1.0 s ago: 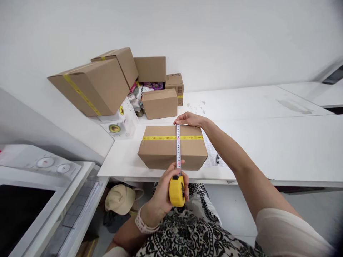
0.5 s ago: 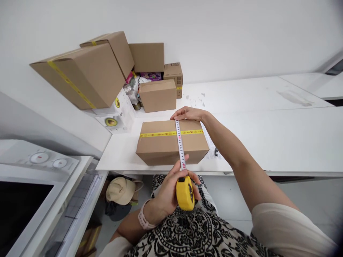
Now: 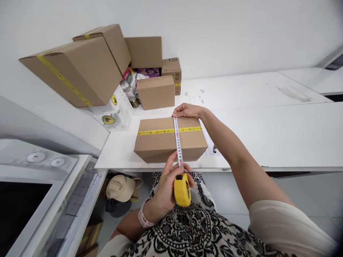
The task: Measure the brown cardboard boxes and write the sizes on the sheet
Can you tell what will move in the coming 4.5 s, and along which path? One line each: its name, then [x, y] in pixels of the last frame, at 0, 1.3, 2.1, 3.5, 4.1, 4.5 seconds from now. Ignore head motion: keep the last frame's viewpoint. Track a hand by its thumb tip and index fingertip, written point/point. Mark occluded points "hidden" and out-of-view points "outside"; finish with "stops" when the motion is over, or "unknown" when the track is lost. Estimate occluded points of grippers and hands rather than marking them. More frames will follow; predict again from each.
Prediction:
yellow tape measure: [182, 190] [181, 189] [174, 181] hidden [188, 136] [191, 136]
black and white pen: [215, 148] [215, 148] [215, 148] [244, 128] [248, 138] [242, 136]
left hand: [186, 166]/[181, 151] [185, 164]/[180, 151] [181, 162]/[183, 169] [200, 129]/[201, 128] [207, 131]/[206, 133] [219, 149]/[220, 145]
right hand: [171, 117]/[175, 119] [171, 117]/[178, 118] [187, 155]/[185, 154] [233, 128]/[228, 124] [224, 130]/[226, 134] [221, 134]/[228, 139]

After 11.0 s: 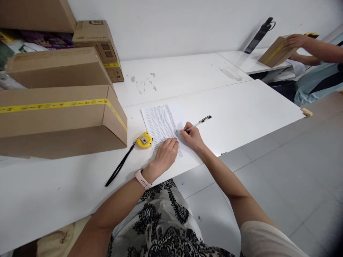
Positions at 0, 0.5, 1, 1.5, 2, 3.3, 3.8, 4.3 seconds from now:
yellow tape measure: [144, 141] [144, 141] [144, 141] [144, 141] [147, 139] outside outside outside
brown cardboard box with yellow tape: [62, 121] [62, 121] [62, 121] [62, 121] [62, 121] [73, 149] [76, 181] [76, 181]
black and white pen: [197, 124] [197, 124] [199, 124] [208, 123] [175, 139] stops
left hand: [176, 147]/[178, 142] [175, 147]/[179, 143] [175, 147]/[179, 143] [176, 148]/[181, 143] [153, 140]/[148, 128] outside outside/[27, 212] outside/[0, 187]
right hand: [182, 132]/[186, 133] [182, 132]/[186, 133] [182, 131]/[187, 133] [190, 120]/[192, 123] [189, 128]/[181, 118] [117, 144]/[132, 133] unknown

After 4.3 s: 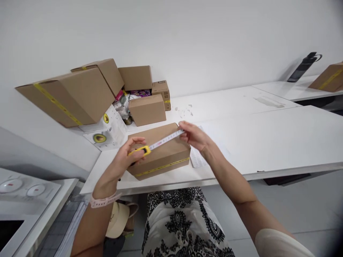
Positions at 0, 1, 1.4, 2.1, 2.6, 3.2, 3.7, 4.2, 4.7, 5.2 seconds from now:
yellow tape measure: [140, 152] [115, 152] [115, 151] [115, 152] [114, 153] [163, 200] [181, 186] [179, 179] [180, 180] [177, 175]
left hand: [145, 150]/[144, 141] [120, 146]/[123, 145] [120, 145]/[125, 144] [120, 146]/[125, 146] [121, 146]/[126, 146] [164, 190]/[169, 176] [173, 172]/[178, 167] [177, 165]/[176, 159] [178, 164]/[175, 159] [175, 162]/[175, 160]
right hand: [178, 125]/[182, 129] [175, 128]/[179, 129] [177, 129]/[179, 130] [176, 130]/[180, 132] [176, 131]/[179, 133] [160, 118]/[167, 119] [158, 126]/[165, 127] stops

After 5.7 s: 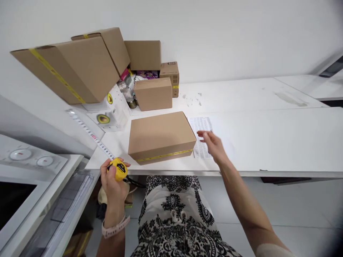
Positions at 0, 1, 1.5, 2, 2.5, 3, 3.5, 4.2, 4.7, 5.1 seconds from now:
yellow tape measure: [118, 170] [161, 157] [164, 149] [164, 153] [164, 150] [164, 148] [180, 177] [207, 158] [203, 138] [203, 138]
black and white pen: [207, 150] [207, 150] [207, 150] [207, 150] [207, 150] [207, 150] [207, 150] [210, 140] [246, 131] [234, 141]
left hand: [118, 164]/[113, 161] [162, 141]/[165, 148] [165, 135]/[168, 142] [165, 138]/[169, 144] [165, 135]/[168, 139] [165, 135]/[167, 138] [186, 180]/[187, 169] [208, 161]/[212, 148] [204, 141]/[207, 141] [205, 142]/[213, 143]
right hand: [203, 132]/[197, 132] [174, 103]/[169, 99] [166, 107]/[164, 107] [165, 107]/[167, 113] [165, 107]/[167, 113] [165, 108]/[168, 113] [219, 130]/[222, 126] [209, 135]/[212, 134] [236, 128]/[235, 127] [222, 132]/[220, 133]

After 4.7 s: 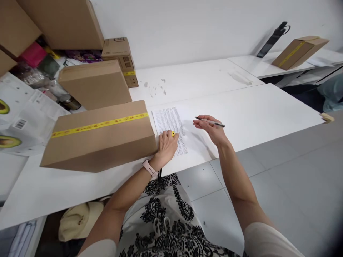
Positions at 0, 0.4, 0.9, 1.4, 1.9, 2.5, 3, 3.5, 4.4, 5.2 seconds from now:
black and white pen: [210, 122] [201, 133] [203, 124] [203, 127] stops
left hand: [173, 140]/[176, 138] [174, 140]/[182, 138] stops
right hand: [200, 121]/[199, 119] [188, 127]/[187, 127] [186, 126]/[191, 130] [187, 132]/[191, 135] stops

